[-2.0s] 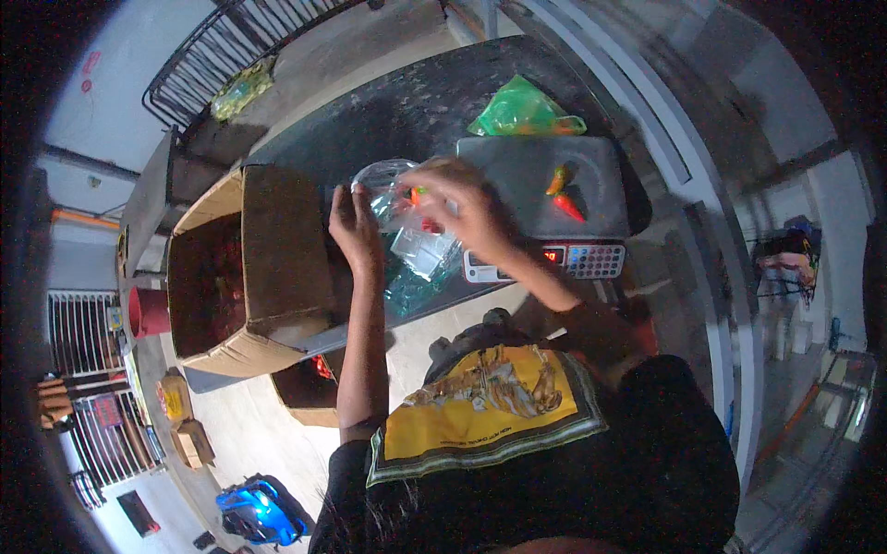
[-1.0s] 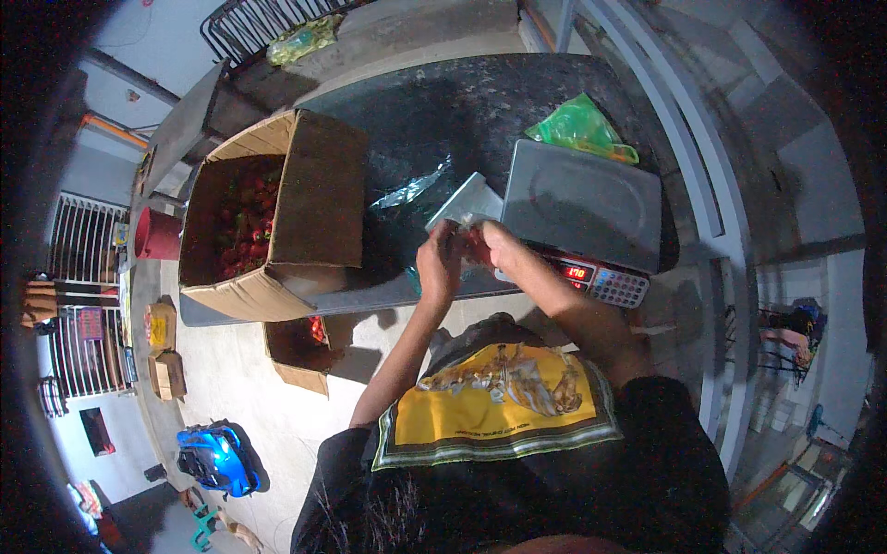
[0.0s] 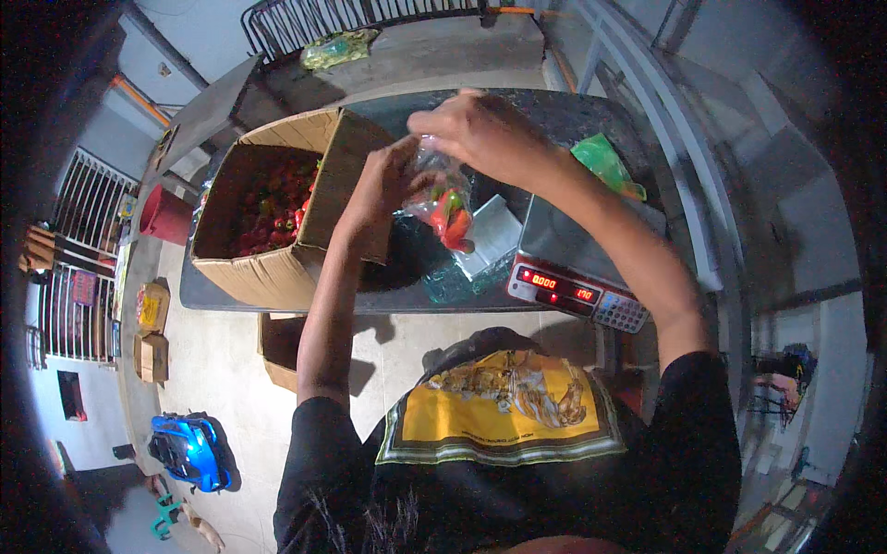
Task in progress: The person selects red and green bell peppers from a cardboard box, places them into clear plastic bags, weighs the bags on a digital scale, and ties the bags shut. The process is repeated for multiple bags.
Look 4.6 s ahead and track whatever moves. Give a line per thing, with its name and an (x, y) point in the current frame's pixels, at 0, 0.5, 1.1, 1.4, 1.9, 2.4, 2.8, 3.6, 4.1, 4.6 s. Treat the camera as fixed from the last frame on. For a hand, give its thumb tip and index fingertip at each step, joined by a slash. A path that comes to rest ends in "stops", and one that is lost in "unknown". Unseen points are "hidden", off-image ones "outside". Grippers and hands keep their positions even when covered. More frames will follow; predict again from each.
clear plastic bag filled with peppers: (443, 201) (457, 197) (469, 220) (484, 234) (478, 246) (471, 258) (474, 241) (424, 257) (447, 273) (435, 215)
pair of red and orange-green peppers: (452, 222) (469, 218) (485, 233) (490, 250) (483, 266) hidden hidden hidden hidden hidden
left hand: (438, 168)/(433, 155) (454, 103)/(452, 82) (484, 185)/(498, 204) (485, 196)/(493, 227) (491, 220)/(488, 243) (475, 244)/(478, 257) (473, 223)/(479, 245) (456, 248)/(456, 236) (484, 235)/(485, 250) (446, 197)/(453, 180)
right hand: (437, 144)/(432, 133) (443, 189)/(441, 163) (426, 181)/(413, 163) (483, 71)/(465, 71) (556, 38)/(509, 29) (559, 47)/(515, 62) (486, 132)/(495, 128) (485, 244)/(494, 242) (508, 222)/(520, 223) (529, 222)/(532, 232)

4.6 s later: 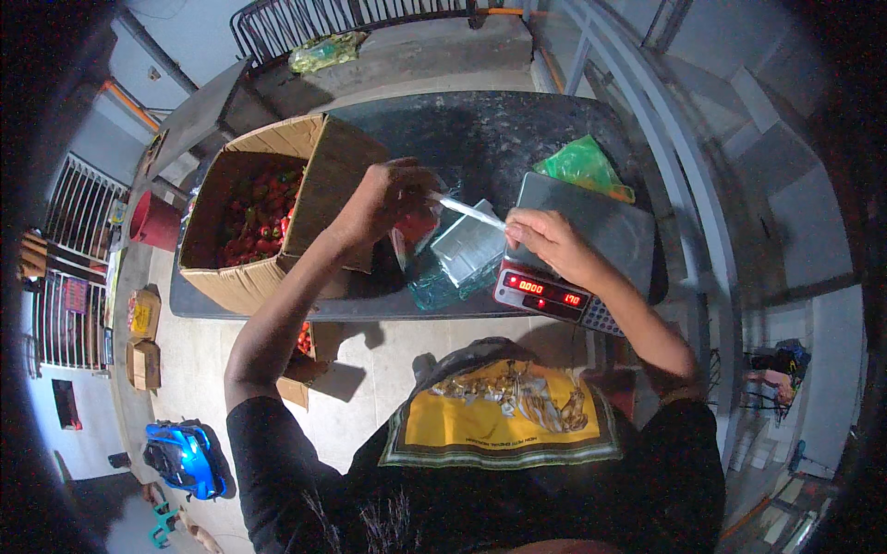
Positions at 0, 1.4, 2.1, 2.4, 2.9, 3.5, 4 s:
clear plastic bag filled with peppers: (416, 224) (477, 172) (461, 198) (493, 272) (473, 175) (542, 190) (544, 231)
left hand: (427, 205)/(433, 189) (466, 169)/(465, 153) (446, 179)/(442, 181) (496, 246)/(485, 235) (457, 162)/(454, 159) (522, 164)/(513, 162) (527, 189)/(517, 190)
right hand: (511, 229)/(515, 239) (493, 207)/(499, 192) (496, 199)/(498, 218) (532, 188)/(529, 201) (492, 216)/(484, 224) (494, 198)/(476, 209) (517, 190)/(494, 179)

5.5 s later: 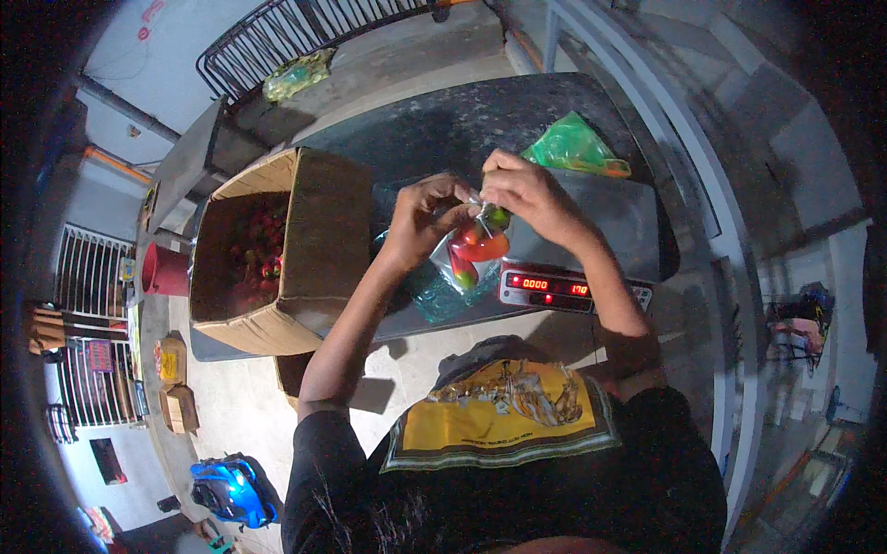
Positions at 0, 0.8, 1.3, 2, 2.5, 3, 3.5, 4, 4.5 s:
clear plastic bag filled with peppers: (474, 247) (482, 184) (468, 165) (435, 146) (451, 227) (463, 229) (481, 227) (478, 238) (459, 219)
left hand: (474, 208)/(468, 205) (462, 200)/(456, 201) (466, 189)/(462, 187) (474, 200)/(463, 164) (450, 213)/(446, 193) (461, 220)/(453, 209) (477, 213)/(463, 202) (475, 230)/(469, 217) (442, 205)/(440, 197)
right hand: (491, 195)/(491, 190) (473, 200)/(475, 200) (479, 178)/(481, 176) (475, 167)/(468, 150) (467, 199)/(463, 191) (478, 211)/(471, 199) (486, 199)/(493, 190) (489, 211)/(485, 196) (468, 202)/(467, 190)

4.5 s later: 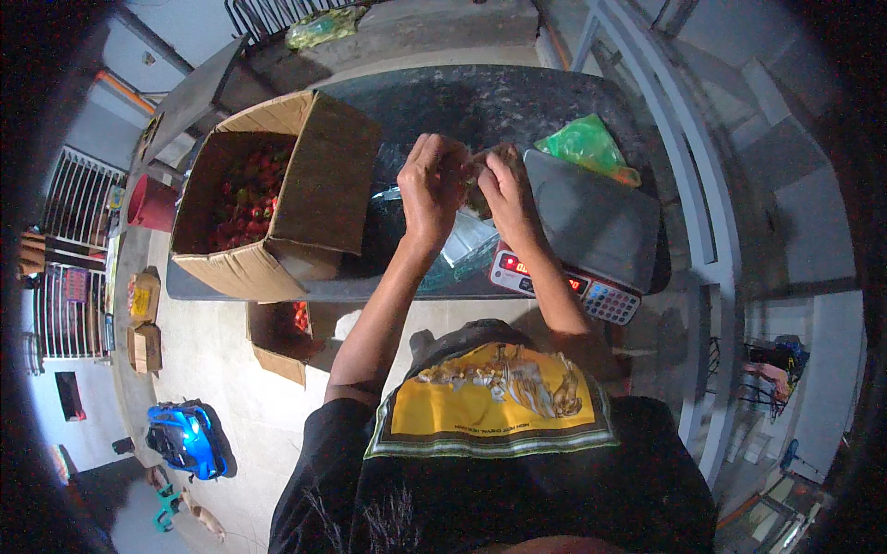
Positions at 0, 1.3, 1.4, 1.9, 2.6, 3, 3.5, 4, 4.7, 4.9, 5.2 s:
clear plastic bag filled with peppers: (471, 187) (278, 230) (212, 256) (198, 299) (199, 222) hidden hidden hidden hidden hidden hidden
empty clear plastic bag: (387, 197) (387, 197) (387, 197) (387, 197) (387, 197) (387, 197) (387, 197) (387, 197) (387, 197) (387, 197) (402, 187)
left hand: (459, 168)/(459, 159) (309, 249)/(275, 215) (223, 275)/(223, 243) (190, 298)/(199, 291) (206, 212)/(195, 213) (176, 223)/(176, 218) (185, 230)/(189, 224) (202, 220)/(206, 213) (249, 217)/(251, 207) (260, 218)/(262, 208) (256, 236)/(258, 224)
right hand: (483, 173)/(484, 161) (320, 213)/(316, 215) (227, 258)/(222, 244) (275, 216)/(278, 213) (283, 213)/(288, 213) (271, 215)/(277, 214) (397, 205)/(404, 201) (465, 252)/(469, 235) (456, 232)/(463, 232) (456, 227)/(460, 224) (434, 195)/(434, 181)

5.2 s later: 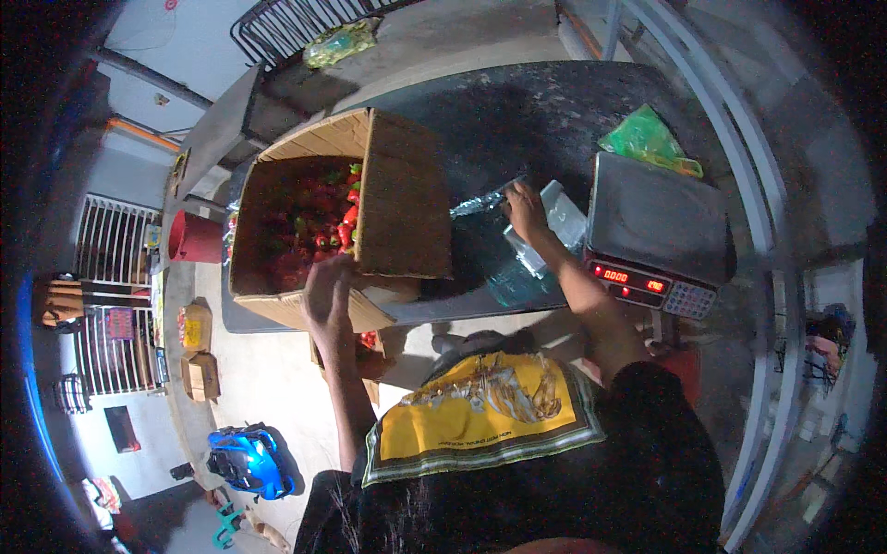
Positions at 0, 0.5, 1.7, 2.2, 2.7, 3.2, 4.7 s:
empty clear plastic bag: (485, 202) (483, 189) (520, 269) (506, 286) (508, 302) (535, 322) (212, 303)
left hand: (344, 273)/(344, 259) (331, 322)/(335, 313) (501, 240)/(510, 240) (491, 227)/(497, 236) (487, 218)/(491, 233) (508, 284)/(517, 282) (213, 323)/(220, 317)
right hand: (507, 205)/(506, 190) (506, 163)/(509, 163) (560, 219)/(555, 185) (529, 239)/(535, 243) (554, 234)/(551, 248) (581, 214)/(569, 245) (298, 234)/(298, 228)

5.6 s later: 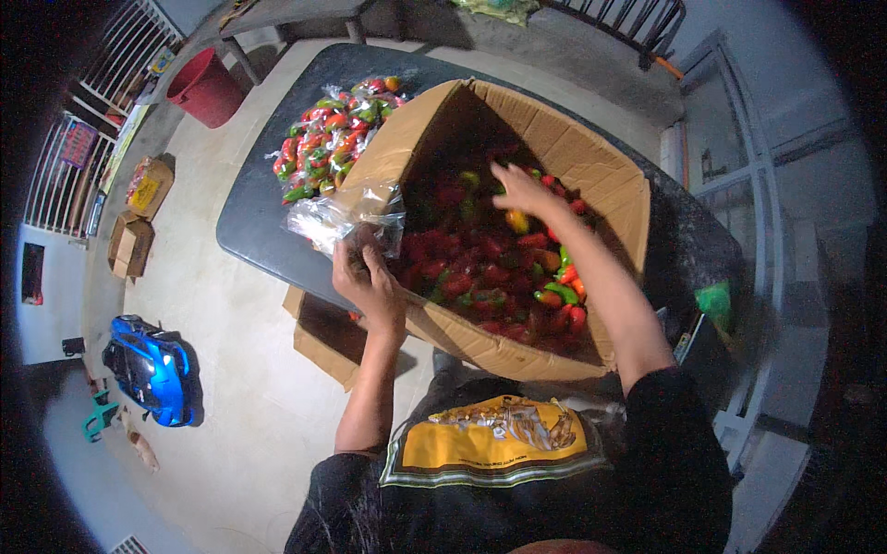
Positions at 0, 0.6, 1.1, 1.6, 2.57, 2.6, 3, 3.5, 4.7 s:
handful of green and red bell peppers: hidden hidden (514, 180) (526, 219) (562, 181) (563, 182) (525, 192) (546, 196) hidden
right hand: (491, 196)/(495, 174) (465, 220)/(468, 200) (494, 182)/(508, 164) (505, 217)/(507, 211) (556, 183)/(548, 173) (562, 184)/(555, 174) (524, 191)/(522, 185) (538, 218)/(537, 203) (414, 223)/(413, 220)

